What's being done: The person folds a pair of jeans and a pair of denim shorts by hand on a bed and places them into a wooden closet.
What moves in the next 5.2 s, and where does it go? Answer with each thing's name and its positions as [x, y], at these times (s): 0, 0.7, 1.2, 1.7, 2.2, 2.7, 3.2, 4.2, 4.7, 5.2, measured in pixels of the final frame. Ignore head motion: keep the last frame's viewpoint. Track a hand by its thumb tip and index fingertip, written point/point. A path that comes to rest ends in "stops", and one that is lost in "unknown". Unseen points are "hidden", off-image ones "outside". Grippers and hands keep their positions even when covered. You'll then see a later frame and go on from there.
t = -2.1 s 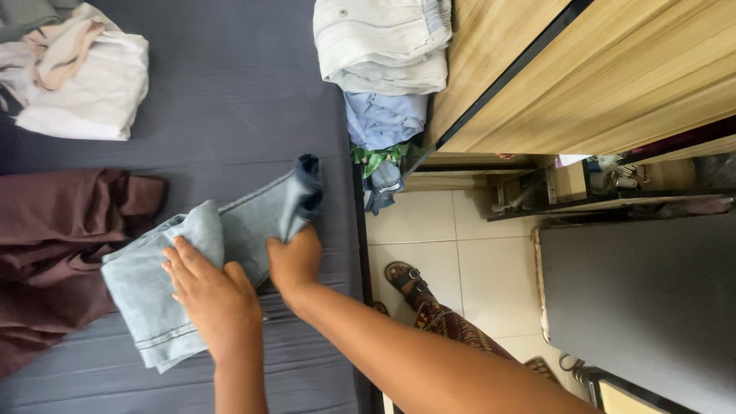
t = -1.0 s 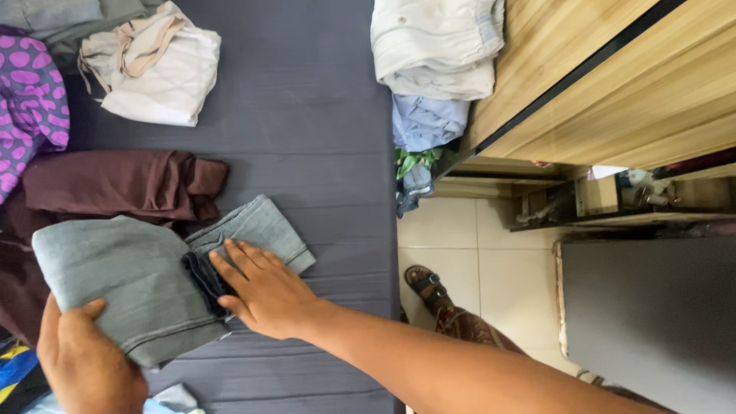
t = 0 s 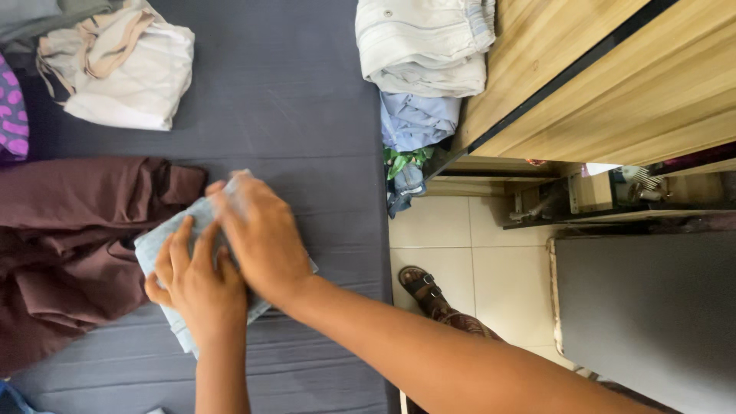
light blue jeans: [219, 259] [206, 249] [210, 259] [220, 278] [238, 288] [305, 274] [434, 227] [555, 173] [574, 155] [585, 129]
left hand: [225, 251]/[212, 224] [202, 257]/[129, 259] [180, 244]/[121, 232] [194, 256]/[155, 253] [213, 285]/[185, 318] [266, 263]/[252, 257] [414, 205]/[398, 214] [557, 155]/[516, 154] [584, 146]/[547, 138] [591, 115]/[556, 111]
right hand: [229, 232]/[228, 184] [199, 249]/[229, 174] [215, 260]/[203, 205] [199, 269]/[245, 224] [231, 273]/[270, 229] [313, 236]/[318, 232] [469, 173]/[454, 205] [604, 138]/[568, 146] [611, 143]/[583, 140] [628, 109]/[592, 114]

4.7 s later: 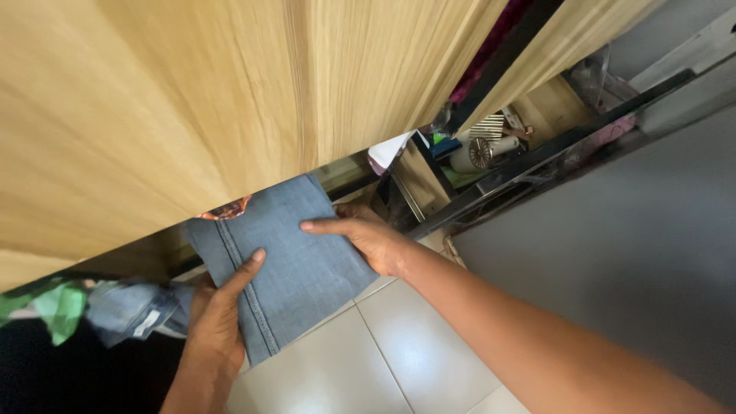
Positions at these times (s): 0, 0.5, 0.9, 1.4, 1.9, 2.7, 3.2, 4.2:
light blue jeans: [287, 259] [322, 199] [327, 177] [326, 166] [310, 154] [308, 147] [285, 170] hidden
left hand: [261, 257]/[251, 252] [299, 188]/[284, 196] [261, 194]/[253, 203] [236, 178]/[226, 184] [242, 178]/[229, 185] [259, 134]/[242, 134] [257, 134]/[236, 132] [242, 100]/[213, 89]
right hand: [306, 226]/[318, 218] [335, 157]/[336, 170] [340, 139]/[343, 149] [345, 120]/[342, 131] [334, 107]/[319, 123] [319, 89]/[304, 99] [308, 90]/[296, 99] [321, 137]/[310, 141]

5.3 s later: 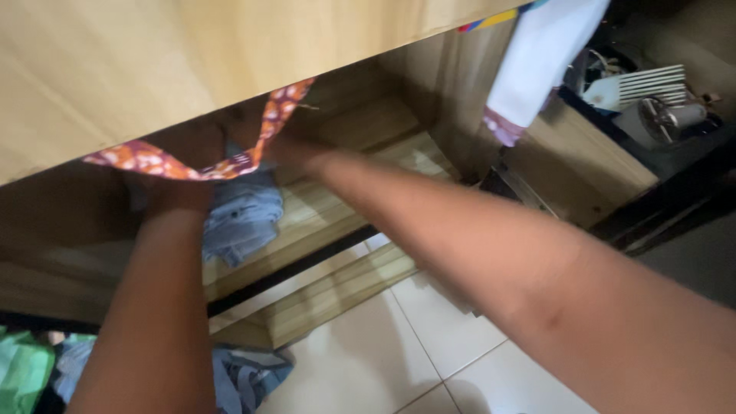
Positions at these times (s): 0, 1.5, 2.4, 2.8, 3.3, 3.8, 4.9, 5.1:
light blue jeans: [230, 155] [165, 147] [199, 141] [200, 131] [194, 141] [200, 149] [170, 134] [168, 125]
folded blue denim garment: [241, 219] [241, 219] [241, 219] [241, 219] [241, 219] [220, 247] [205, 220] [195, 188]
left hand: [209, 117]/[158, 85] [175, 193]/[120, 155] [202, 106]/[156, 83] [191, 115]/[154, 98] [208, 171]/[167, 125] [235, 222]/[170, 137] [184, 182]/[137, 144] [205, 190]/[156, 145]
right hand: [252, 129]/[245, 123] [187, 233]/[167, 148] [200, 191]/[205, 119] [217, 166]/[212, 120] [217, 205]/[203, 115] [235, 233]/[199, 123] [195, 202]/[185, 126] [209, 192]/[209, 122]

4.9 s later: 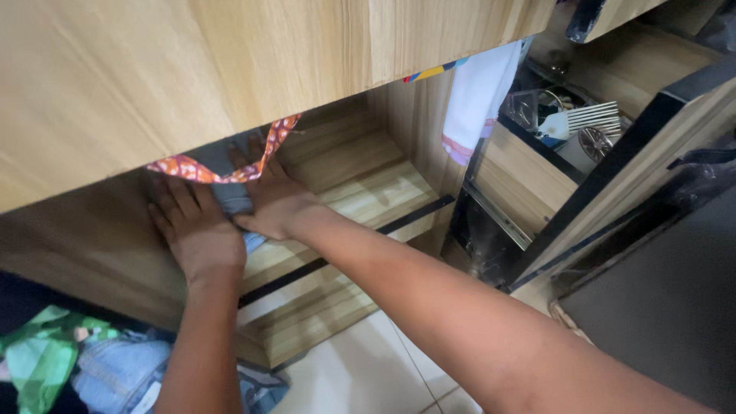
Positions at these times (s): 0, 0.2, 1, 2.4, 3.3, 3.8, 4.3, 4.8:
folded blue denim garment: [247, 233] [243, 206] [194, 216] hidden hidden hidden hidden hidden
left hand: [226, 206]/[192, 175] [245, 211]/[210, 174] [274, 245]/[246, 194] unknown
right hand: [235, 222]/[232, 161] [248, 212]/[251, 157] [283, 244]/[260, 194] unknown

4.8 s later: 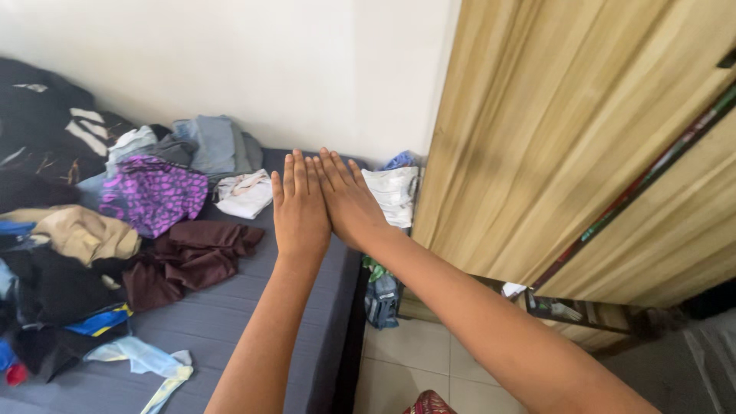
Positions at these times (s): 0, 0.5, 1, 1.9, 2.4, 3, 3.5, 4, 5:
light blue denim shorts: [213, 144] [213, 144] [213, 144] [213, 144] [213, 144] [213, 144] [213, 144] [213, 144] [223, 160]
left hand: [318, 191]/[306, 156] [236, 197]/[216, 164] [213, 213]/[184, 187] [203, 219]/[167, 200] [176, 213]/[144, 200] [172, 220]/[143, 201] [179, 192]/[174, 182] [212, 184]/[213, 183] [208, 164]/[210, 171]
right hand: [331, 200]/[317, 159] [250, 201]/[229, 164] [227, 217]/[197, 183] [213, 229]/[176, 194] [188, 225]/[154, 188] [184, 225]/[151, 198] [190, 200]/[178, 189] [230, 183]/[229, 184] [218, 172]/[228, 180]

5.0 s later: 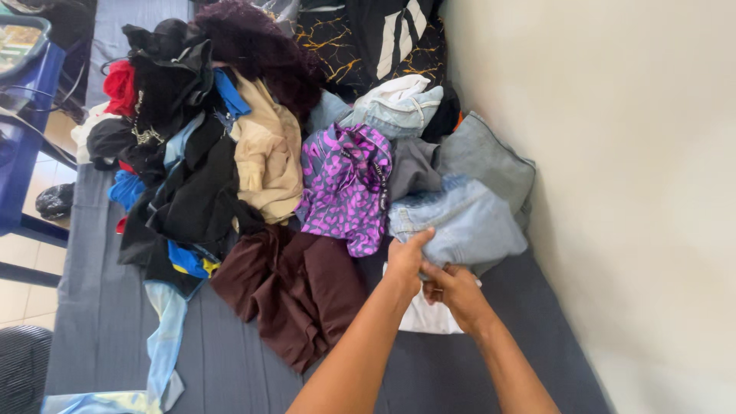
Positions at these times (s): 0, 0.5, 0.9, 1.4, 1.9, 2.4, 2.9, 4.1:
light blue denim shorts: [458, 224] [406, 289] [345, 307] [309, 351] outside [273, 412] outside outside
left hand: [431, 231]/[425, 226] [372, 317]/[342, 312] [345, 355]/[321, 299] outside/[268, 384] outside/[241, 372] [249, 405]/[257, 389] outside outside
right hand: [426, 262]/[426, 275] [404, 305]/[416, 283] [339, 357]/[336, 334] outside/[335, 378] outside/[256, 409] outside outside outside

